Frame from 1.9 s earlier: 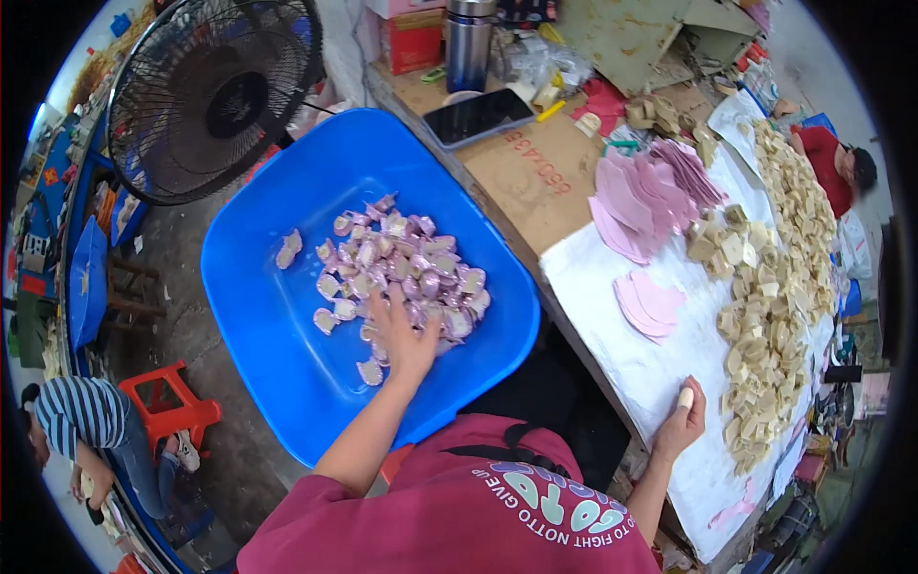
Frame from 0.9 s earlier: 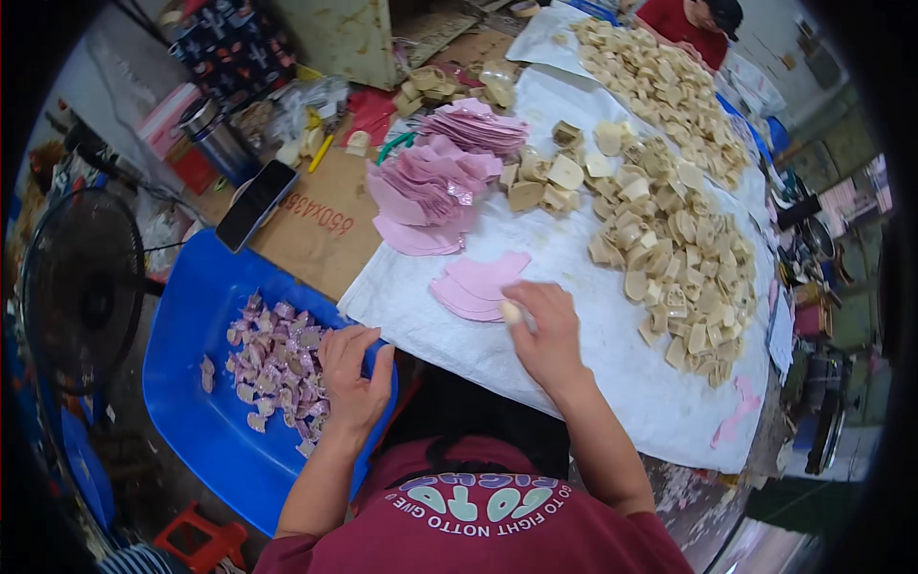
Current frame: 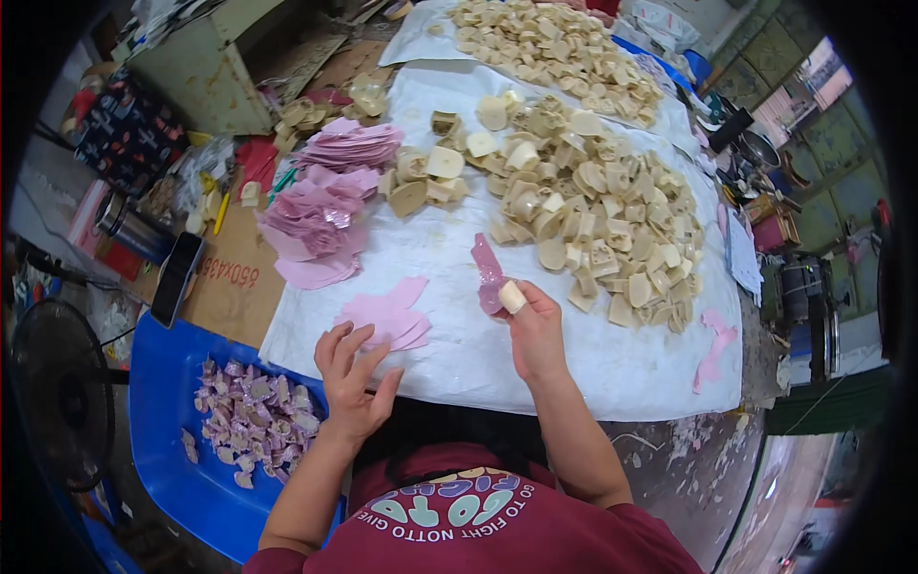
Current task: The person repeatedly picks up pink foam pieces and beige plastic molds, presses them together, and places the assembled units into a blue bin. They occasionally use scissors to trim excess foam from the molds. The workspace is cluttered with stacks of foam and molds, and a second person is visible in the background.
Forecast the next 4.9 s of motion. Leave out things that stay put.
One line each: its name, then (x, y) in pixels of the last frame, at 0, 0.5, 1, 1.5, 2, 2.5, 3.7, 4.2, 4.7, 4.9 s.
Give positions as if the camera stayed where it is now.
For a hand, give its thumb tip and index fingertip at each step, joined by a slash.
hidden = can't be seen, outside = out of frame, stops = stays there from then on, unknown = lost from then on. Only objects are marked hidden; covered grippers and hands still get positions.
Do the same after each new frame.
pink curved foam piece: (489, 276) (415, 321) (485, 236) (486, 271) (448, 239) (432, 269) (422, 322) (439, 319) (449, 324) (446, 338)
beige plastic mold: hidden (520, 206) (521, 297) (478, 317) (457, 294) (448, 330) (453, 359) (467, 339) stops
beige plastic mold: hidden hidden hidden hidden (514, 320) (545, 305) stops
left hand: (397, 370)/(385, 343) (393, 311)/(411, 298) (476, 235)/(495, 220) (467, 263)/(494, 278) (427, 241)/(458, 250) (414, 270)/(438, 259) (396, 320)/(440, 290) (424, 331)/(441, 306) (436, 336)/(454, 322) (458, 345)/(453, 321)
right hand: (503, 290)/(493, 283) (517, 214)/(523, 185) (522, 316)/(521, 283) (492, 352)/(489, 325) (513, 333)/(522, 299) (452, 349)/(449, 307) (468, 363)/(469, 339) (481, 351)/(486, 326) (480, 351)/(478, 329) (479, 346)/(475, 330)

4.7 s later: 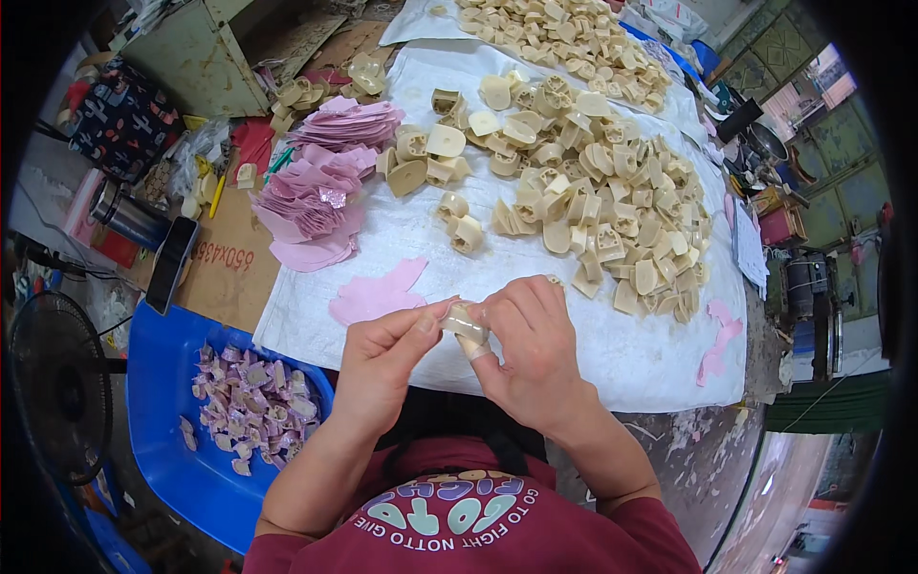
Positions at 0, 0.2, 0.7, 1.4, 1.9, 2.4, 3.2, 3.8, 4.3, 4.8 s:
pink curved foam piece: (448, 309) (444, 323) (437, 355) (441, 364) (447, 325) (449, 340) (460, 349) (429, 341) (420, 315) (419, 319)
beige plastic mold: (466, 323) (464, 319) (451, 349) (455, 334) (419, 347) (449, 352) (450, 346) (443, 336) (429, 335) (423, 341)
left hand: (433, 321)/(452, 306) (457, 331)/(452, 305) (445, 337)/(455, 293) (435, 328)/(439, 324) (411, 367)/(402, 353) (432, 370)/(438, 360) (449, 336)/(440, 324) (439, 340)/(435, 316) (387, 316)/(414, 272) (398, 312)/(409, 268)
right hand: (479, 337)/(478, 314) (478, 332)/(474, 315) (473, 357)/(460, 339) (454, 348)/(456, 330) (469, 359)/(499, 275) (485, 355)/(462, 334) (468, 349)/(464, 332) (466, 338)/(459, 329) (443, 339)/(432, 294) (429, 329)/(412, 299)

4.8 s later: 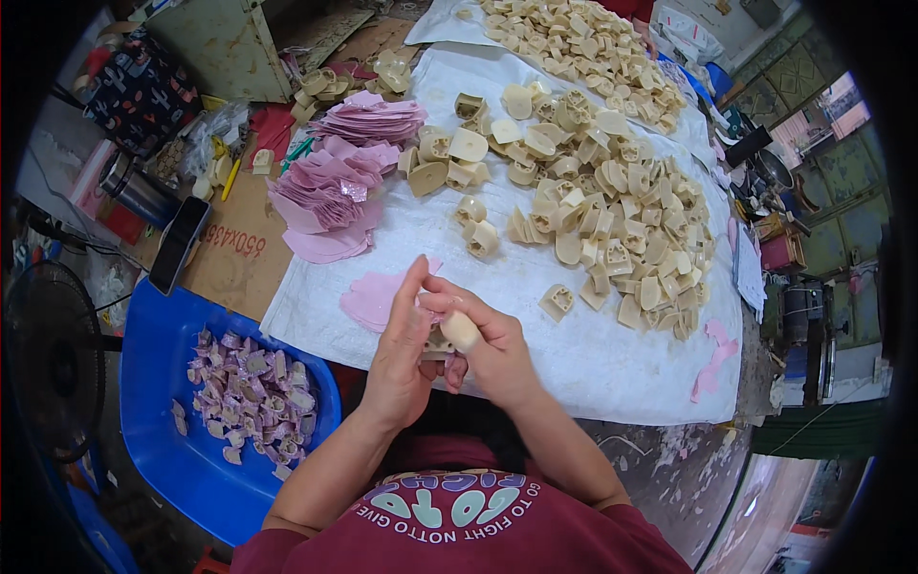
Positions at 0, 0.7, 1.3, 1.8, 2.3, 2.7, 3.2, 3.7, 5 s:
pink curved foam piece: (435, 319) (455, 328) (456, 350) (463, 354) (459, 358) (467, 328) (449, 309) (440, 310) hidden
beige plastic mold: (438, 340) (456, 341) (456, 352) (467, 357) (462, 351) (467, 339) (452, 322) (442, 324) hidden
pink curved foam piece: (377, 294) (377, 294) (377, 294) (377, 294) (377, 294) (377, 294) (377, 294) (377, 294) (401, 280)
left hand: (418, 310)/(427, 268) (437, 332)/(441, 271) (463, 375)/(423, 269) (444, 372)/(476, 312) (455, 369)/(460, 326) (474, 355)/(453, 313) (470, 333)/(436, 304) (456, 335)/(424, 308) (403, 351)/(396, 331)
right hand: (444, 329)/(428, 298) (451, 367)/(448, 309) (470, 357)/(446, 314) (484, 330)/(467, 320) (489, 328)/(471, 317) (491, 312)/(467, 303) (479, 298)/(454, 284) (456, 319)/(438, 291) (435, 292)/(430, 282)

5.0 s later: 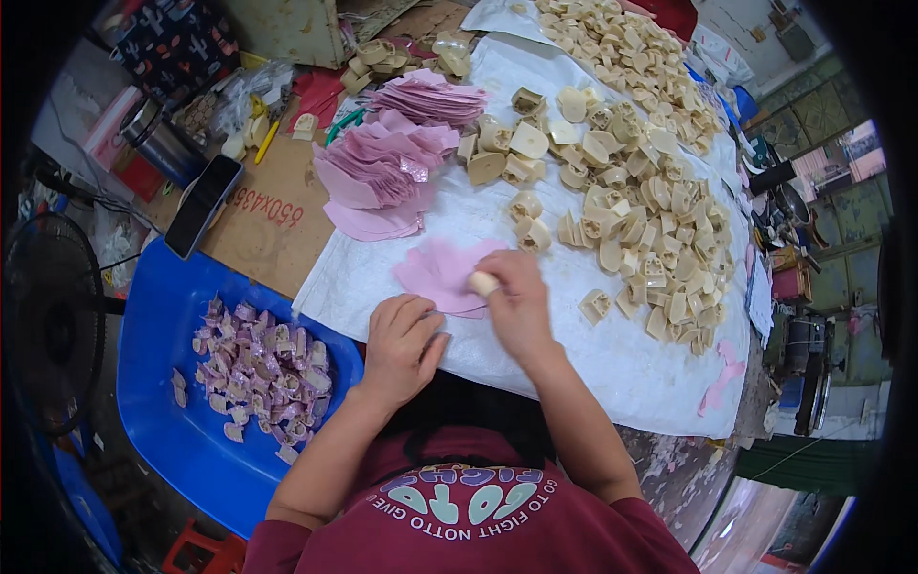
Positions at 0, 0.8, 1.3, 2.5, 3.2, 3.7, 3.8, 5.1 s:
beige plastic mold: (594, 306) (585, 304) (521, 330) (505, 329) (501, 350) (504, 332) (503, 329) (508, 336)
pink curved foam piece: (455, 267) (478, 280) (491, 287) (487, 307) (488, 337) (489, 355) (487, 357) hidden
left hand: (441, 339)/(438, 319) (458, 273)/(470, 264) (462, 277)/(480, 268) (476, 314)/(492, 305) (495, 347)/(507, 307) (480, 322)/(491, 313) (488, 322)/(492, 315) (490, 353)/(503, 344)
right hand: (481, 283)/(479, 272) (579, 322)/(592, 291) (520, 347)/(518, 310) (522, 351)/(521, 322) (516, 360)/(512, 342) (495, 344)/(501, 326) (495, 344)/(501, 326) (525, 353)/(519, 321)

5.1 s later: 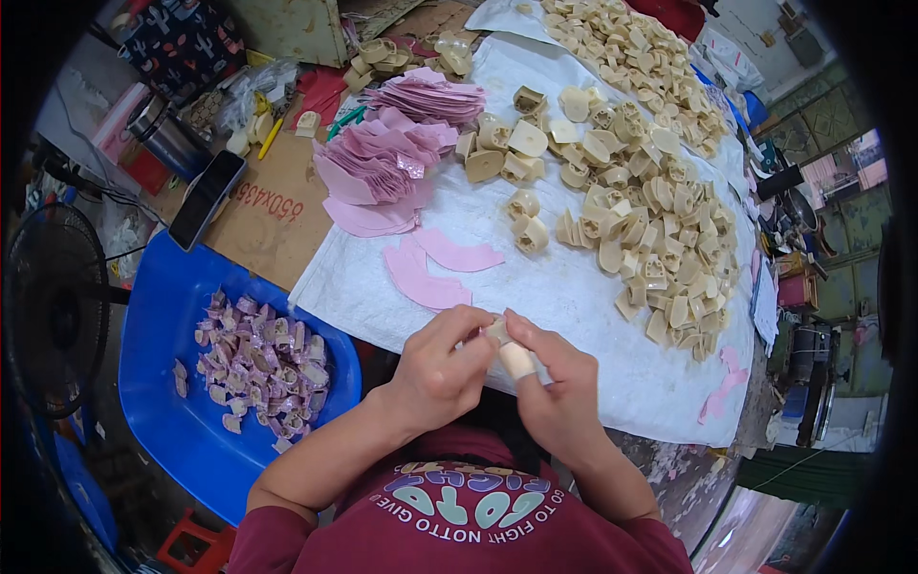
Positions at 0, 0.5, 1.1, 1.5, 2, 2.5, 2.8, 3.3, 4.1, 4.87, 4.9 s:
beige plastic mold: (498, 334) (497, 341) (487, 342) (492, 315) (508, 326) (506, 317) (518, 327) (483, 331) (494, 336) (491, 300) (486, 296)
pink curved foam piece: hidden (493, 333) (485, 358) (494, 306) (500, 309) (507, 313) (511, 316) (497, 337) (495, 324) (489, 288) (485, 284)
left hand: (480, 351)/(492, 343) (494, 336)/(487, 324) (496, 333)/(484, 327) (465, 282)/(499, 274) (500, 297)/(495, 247) (507, 294)/(509, 245) (510, 336)/(501, 249) (497, 365)/(480, 245) (471, 351)/(480, 310) (499, 311)/(484, 276) (498, 309)/(482, 274)
right hand: (515, 352)/(509, 320) (506, 349)/(504, 327) (508, 336)/(503, 333) (510, 341)/(506, 321) (506, 315)/(496, 280) (506, 325)/(498, 287) (516, 351)/(510, 291) (527, 311)/(504, 296) (505, 324)/(497, 313) (512, 282)/(493, 272) (509, 281)/(491, 270)

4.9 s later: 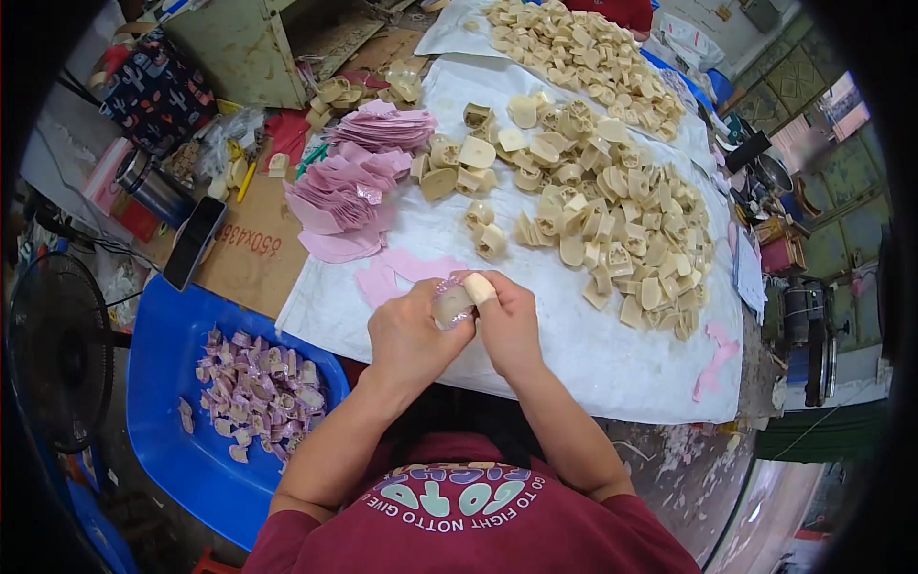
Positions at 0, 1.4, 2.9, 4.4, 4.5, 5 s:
beige plastic mold: (452, 304) (413, 346) hidden hidden hidden hidden
pink curved foam piece: (449, 293) (416, 326) hidden hidden hidden hidden
pink curved foam piece: (422, 267) (422, 267) (438, 237) (477, 251) (485, 256) (480, 270)
beige plastic mold: (489, 241) (489, 241) (508, 276) (497, 315) (497, 316) (485, 329)
left hand: (464, 314)/(446, 285) (394, 310)/(429, 315) (423, 234)/(439, 225) (469, 256)/(495, 267) (463, 253)/(492, 257) (454, 267)/(493, 285)
right hand: (471, 287)/(453, 280) (423, 338)/(409, 362) (510, 301)/(524, 263) (499, 327)/(504, 287) (499, 329)/(503, 289) (479, 340)/(482, 291)

